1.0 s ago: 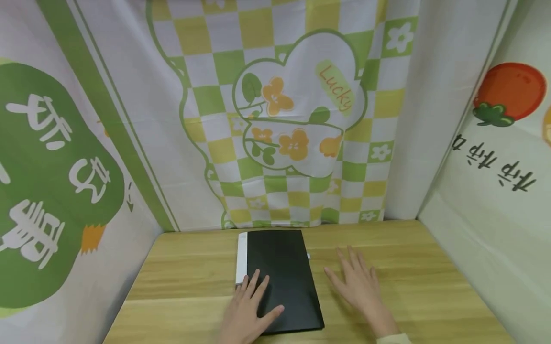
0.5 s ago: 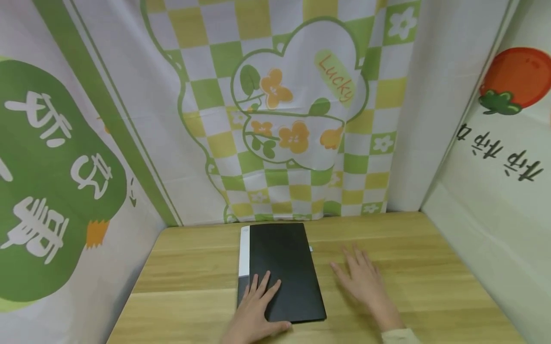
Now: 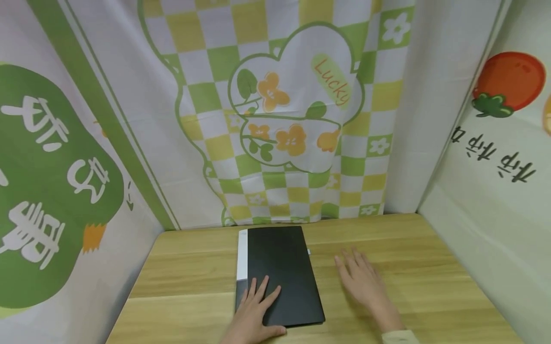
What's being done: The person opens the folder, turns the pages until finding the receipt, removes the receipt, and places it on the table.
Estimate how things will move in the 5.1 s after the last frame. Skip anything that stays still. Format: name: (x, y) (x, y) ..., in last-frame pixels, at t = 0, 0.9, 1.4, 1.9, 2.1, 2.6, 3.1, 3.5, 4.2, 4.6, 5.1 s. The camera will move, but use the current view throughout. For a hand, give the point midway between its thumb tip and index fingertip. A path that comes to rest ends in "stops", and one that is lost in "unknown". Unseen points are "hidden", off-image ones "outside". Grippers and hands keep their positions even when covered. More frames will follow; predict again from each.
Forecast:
black folder: (279, 274) (277, 273) (276, 269) (274, 265) (273, 262) (272, 261) (266, 259) (259, 259) (239, 266) (232, 266) (231, 272)
left hand: (288, 304) (283, 299) (282, 305) (280, 307) (280, 308) (279, 306) (274, 308) (269, 309) (246, 311) (232, 314) (211, 314)
right hand: (343, 253) (346, 251) (348, 254) (349, 254) (348, 255) (348, 256) (348, 255) (346, 255) (348, 255) (350, 254) (356, 255)

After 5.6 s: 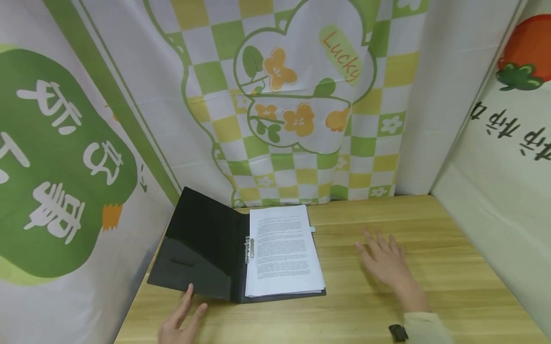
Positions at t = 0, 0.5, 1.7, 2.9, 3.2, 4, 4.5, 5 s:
left hand: (204, 292) (194, 292) (203, 300) (280, 264) (313, 272) (313, 267) (311, 262) (299, 250)

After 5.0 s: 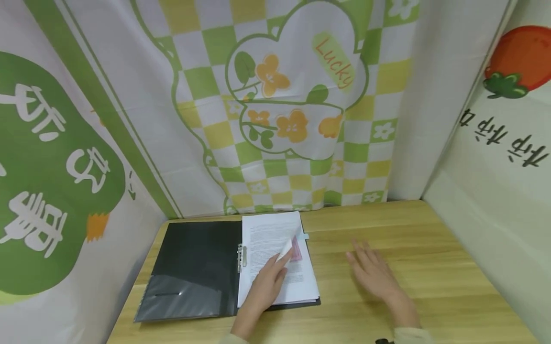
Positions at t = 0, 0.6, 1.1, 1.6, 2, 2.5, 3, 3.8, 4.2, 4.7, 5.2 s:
white printed pages: (272, 251) (265, 249) (262, 249) (254, 249) (245, 250) (232, 255) (229, 259) (223, 263) stops
left hand: (293, 257) (266, 250) (258, 253) (252, 259) (242, 262) (229, 269) (226, 276) (216, 285) (213, 283) (212, 290) (212, 293)

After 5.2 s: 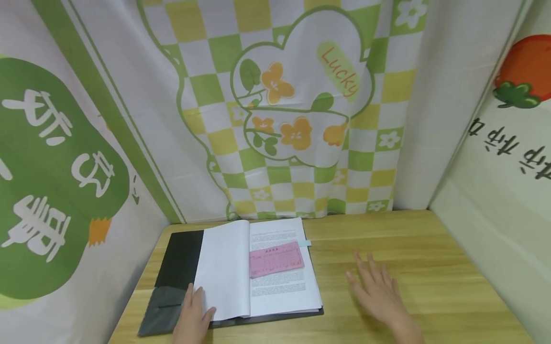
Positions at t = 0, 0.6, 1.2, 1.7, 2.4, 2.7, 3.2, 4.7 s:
left hand: (213, 300) (245, 269) (253, 270) (249, 276) stops

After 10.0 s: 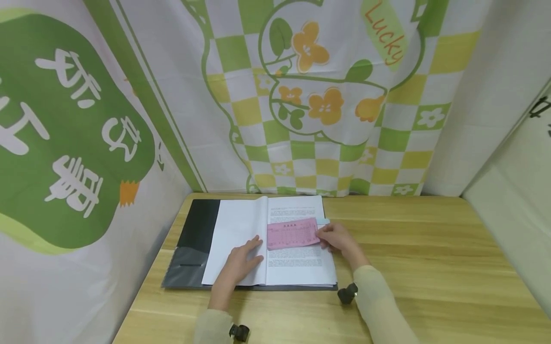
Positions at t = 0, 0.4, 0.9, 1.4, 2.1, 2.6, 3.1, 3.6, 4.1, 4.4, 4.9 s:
pink paper receipt: (293, 233) (293, 233) (294, 232) (297, 231) (310, 232) (316, 235) (324, 235) (336, 237) (347, 242) (353, 247) (359, 254)
right hand: (321, 233) (322, 234) (323, 232) (327, 232) (340, 235) (346, 237) (354, 239) (365, 242) (378, 247) (386, 249) (392, 258)

